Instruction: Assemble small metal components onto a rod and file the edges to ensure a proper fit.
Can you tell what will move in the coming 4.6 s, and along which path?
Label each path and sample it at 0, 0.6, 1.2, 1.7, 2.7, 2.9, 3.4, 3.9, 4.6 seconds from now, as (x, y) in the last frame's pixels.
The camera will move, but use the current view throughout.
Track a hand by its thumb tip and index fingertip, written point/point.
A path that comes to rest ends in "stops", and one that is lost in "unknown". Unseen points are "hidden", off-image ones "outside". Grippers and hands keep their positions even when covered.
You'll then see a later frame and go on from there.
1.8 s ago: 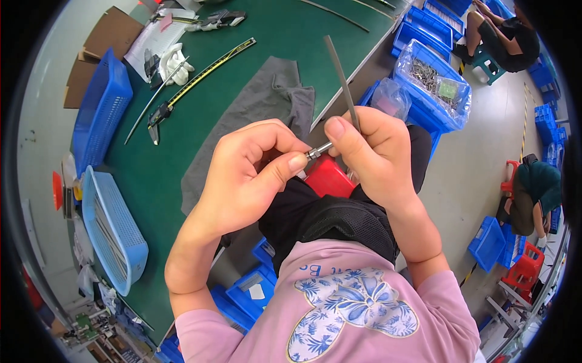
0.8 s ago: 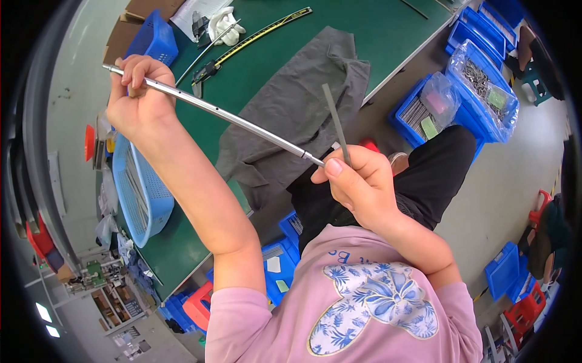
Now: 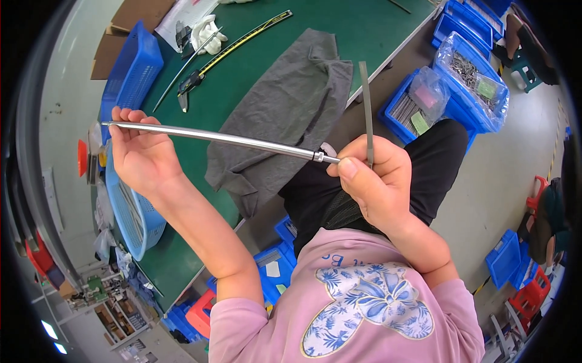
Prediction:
steel rod with collar: (221, 138) (231, 141) (222, 159) (208, 141) (195, 65) (186, 67) stops
flat metal file: (368, 115) (362, 99) (322, 90) (299, 86) (299, 86) (290, 86) (307, 63) (324, 41) (314, 25)
gray cloth: (278, 118) (278, 118) (278, 118) (278, 118) (278, 118) (278, 118) (278, 118) (275, 133) (289, 118)
left hand: (108, 129)/(116, 111) (109, 138)/(128, 122) (242, 148)/(252, 144) (232, 116)/(242, 114) (203, 35)/(214, 40) (132, 146)/(133, 149) (149, 216)/(148, 216) (149, 223)/(149, 227) (168, 190)/(186, 193)
right hand: (343, 160)/(335, 172) (353, 135)/(347, 168) (300, 100)/(327, 101) (298, 5)/outside (361, 62)/(358, 60) (342, 78)/(344, 72) (363, 25)/(366, 35) (339, 69)/(375, 67) (344, 33)/(357, 45)

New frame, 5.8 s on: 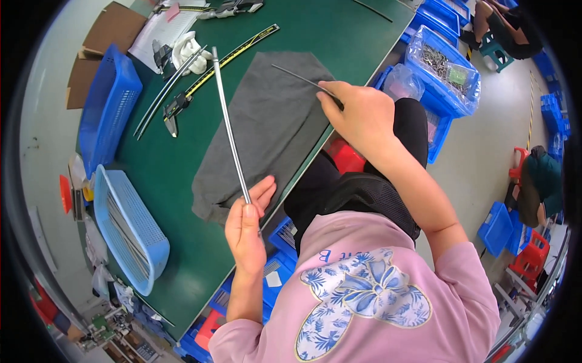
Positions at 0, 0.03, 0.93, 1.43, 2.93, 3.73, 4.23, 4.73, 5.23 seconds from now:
flat metal file: (307, 82) (308, 82) (335, 105) (341, 97) (333, 135) (340, 142) (328, 127) (327, 122) (335, 135)
gray cloth: (262, 134) (262, 135) (281, 115) stops
steel rod with collar: (232, 141) (234, 144) (273, 173) (278, 168) (287, 167) stops
left hand: (247, 202)/(262, 211) (247, 205)/(263, 214) (301, 178)/(313, 162) (322, 145)/(322, 139) (325, 147)/(322, 146) unknown
right hand: (320, 96)/(321, 85) (321, 97)/(323, 86) (335, 132)/(343, 143) (350, 126)/(349, 137) (361, 175)/(345, 150) (366, 178)/(347, 149) (363, 173)/(343, 144) (361, 169)/(343, 142) (365, 175)/(348, 150)

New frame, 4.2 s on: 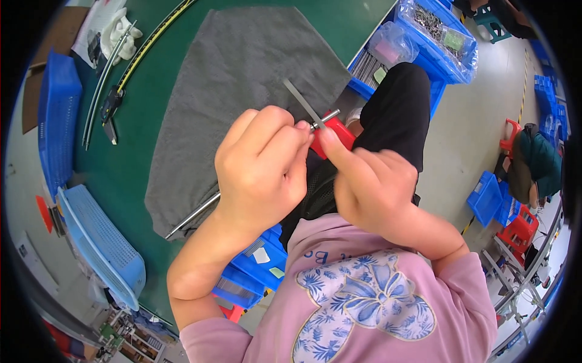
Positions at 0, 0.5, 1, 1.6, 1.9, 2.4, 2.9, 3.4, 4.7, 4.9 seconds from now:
flat metal file: (306, 105) (304, 98) (315, 114) (311, 105) (303, 99) (322, 125) (322, 124) (301, 98) (319, 120) (314, 117)
right hand: (353, 165)/(327, 132) (350, 160)/(327, 129) (356, 165)/(333, 138) (342, 158)/(328, 133) (342, 153)/(325, 129) (354, 161)/(334, 139) (365, 171)/(339, 142) (345, 158)/(325, 129) (353, 162)/(332, 138) (354, 164)/(332, 139)

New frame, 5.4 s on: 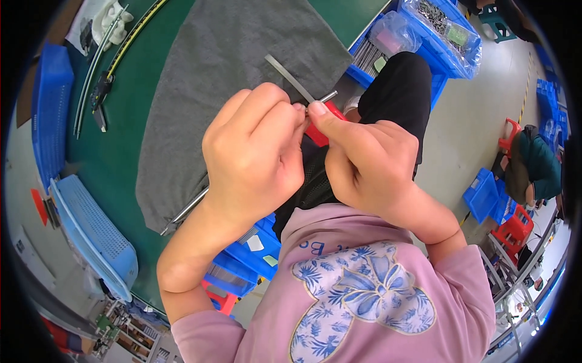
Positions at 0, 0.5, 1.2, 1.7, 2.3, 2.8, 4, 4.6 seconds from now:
flat metal file: (294, 83) (314, 105) (297, 80) (350, 129) (328, 121) (324, 124) (307, 99) (352, 34)
right hand: (353, 147)/(326, 116) (353, 154)/(330, 127) (332, 138)/(318, 114) (362, 158)/(354, 144) (356, 174)/(344, 143) (355, 174)/(337, 145) (354, 150)/(327, 122) (339, 72)/(347, 63)

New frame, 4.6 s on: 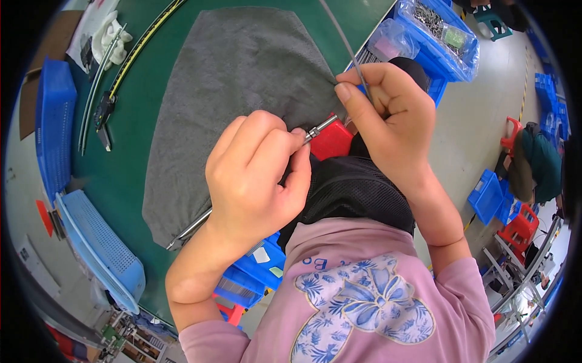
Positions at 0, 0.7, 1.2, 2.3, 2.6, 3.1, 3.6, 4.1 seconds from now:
flat metal file: (348, 49) (300, 62) (317, 57) (325, 55) (326, 70) (316, 64) (386, 54) (314, 125)
gray cloth: (232, 100) (217, 111) (219, 110) (222, 112) (220, 111) (225, 111) (218, 106) (218, 106)
left hand: (293, 140)/(292, 144) (299, 144)/(295, 148) (301, 149)/(294, 154) (299, 147)/(291, 153) (296, 147)/(293, 150) (293, 143)/(295, 138) (288, 145)/(289, 139) (289, 139)/(285, 131)
right hand: (337, 89)/(344, 79) (324, 113)/(324, 103) (329, 116)/(331, 113) (339, 103)/(339, 107) (329, 117)/(335, 133) (337, 109)/(328, 125) (386, 100)/(362, 107) (352, 161)/(331, 157)

